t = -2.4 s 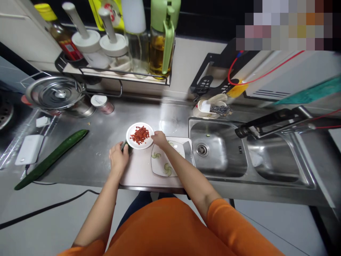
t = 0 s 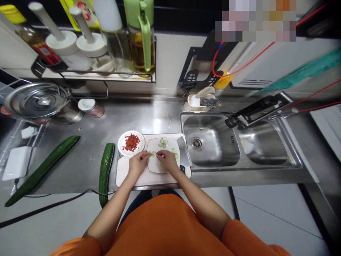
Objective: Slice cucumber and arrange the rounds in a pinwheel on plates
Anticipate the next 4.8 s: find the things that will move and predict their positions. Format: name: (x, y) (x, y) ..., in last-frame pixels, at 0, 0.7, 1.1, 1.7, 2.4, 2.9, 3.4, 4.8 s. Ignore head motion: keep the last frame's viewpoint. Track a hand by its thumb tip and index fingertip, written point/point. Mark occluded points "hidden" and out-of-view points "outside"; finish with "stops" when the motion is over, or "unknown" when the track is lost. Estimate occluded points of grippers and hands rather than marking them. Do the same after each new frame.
left hand: (147, 155)/(148, 154) (150, 155)/(154, 154) (150, 154)/(151, 153) (149, 155)/(151, 154) (148, 155)/(151, 152) (126, 150)/(124, 150) (128, 149)/(128, 149) (162, 143)/(163, 144)
right hand: (158, 155)/(156, 154) (155, 156)/(153, 157) (154, 154)/(153, 156) (154, 154)/(153, 156) (155, 155)/(154, 156) (156, 156)/(154, 158) (160, 155)/(158, 156) (167, 143)/(164, 143)

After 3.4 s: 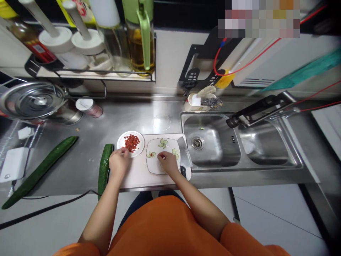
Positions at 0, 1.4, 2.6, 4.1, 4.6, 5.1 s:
left hand: (127, 150)/(128, 150) (162, 143)/(163, 144) (121, 148)/(121, 146) (175, 155)/(175, 156) stops
right hand: (160, 156)/(158, 157) (167, 143)/(164, 143) (169, 148)/(165, 148) (179, 155)/(177, 156) stops

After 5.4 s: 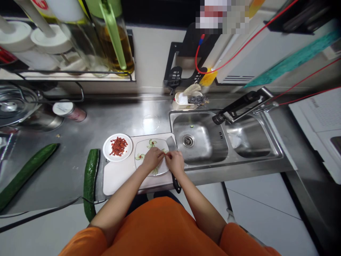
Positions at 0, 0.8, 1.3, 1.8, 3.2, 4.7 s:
left hand: (163, 154)/(163, 154) (163, 154)/(164, 154) (162, 154)/(162, 155) (127, 158)/(128, 155) (152, 170)/(154, 170) (153, 170)/(154, 169)
right hand: (167, 155)/(167, 156) (168, 154)/(166, 156) (168, 155)/(167, 157) (164, 157)/(162, 159) (158, 168)/(157, 169) (157, 168)/(157, 169)

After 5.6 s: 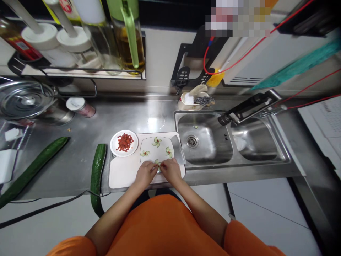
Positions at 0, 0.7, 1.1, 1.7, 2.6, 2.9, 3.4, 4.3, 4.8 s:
left hand: (157, 167)/(158, 166) (137, 164)/(137, 162) (146, 165)/(143, 167) (145, 165)/(142, 166) (144, 165)/(139, 168) (145, 166)/(140, 168) (144, 166)/(142, 168) (154, 144)/(155, 143) (154, 143)/(154, 144)
right hand: (162, 165)/(161, 167) (178, 163)/(174, 160) (178, 162)/(172, 159) (176, 161)/(172, 158) (173, 150)/(172, 148) (161, 141)/(160, 143) (159, 141)/(158, 143) stops

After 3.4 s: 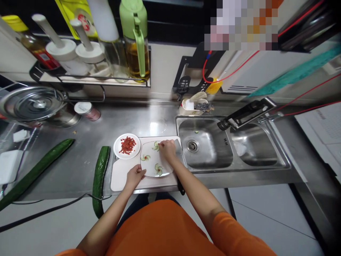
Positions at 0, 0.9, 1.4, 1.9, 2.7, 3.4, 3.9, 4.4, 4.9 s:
left hand: (146, 169)/(143, 171) (155, 147)/(156, 146) (155, 147)/(156, 148) (154, 146)/(156, 148) (155, 147)/(155, 147) (155, 146)/(156, 147) (154, 147)/(155, 147) (139, 167)/(136, 163) (148, 170)/(146, 169)
right hand: (161, 144)/(160, 146) (160, 146)/(158, 146) (159, 146)/(157, 147) (160, 146)/(158, 146) (160, 147)/(158, 147) (160, 146)/(158, 147) (161, 146)/(159, 146) (180, 165)/(176, 162) (177, 168)/(171, 166)

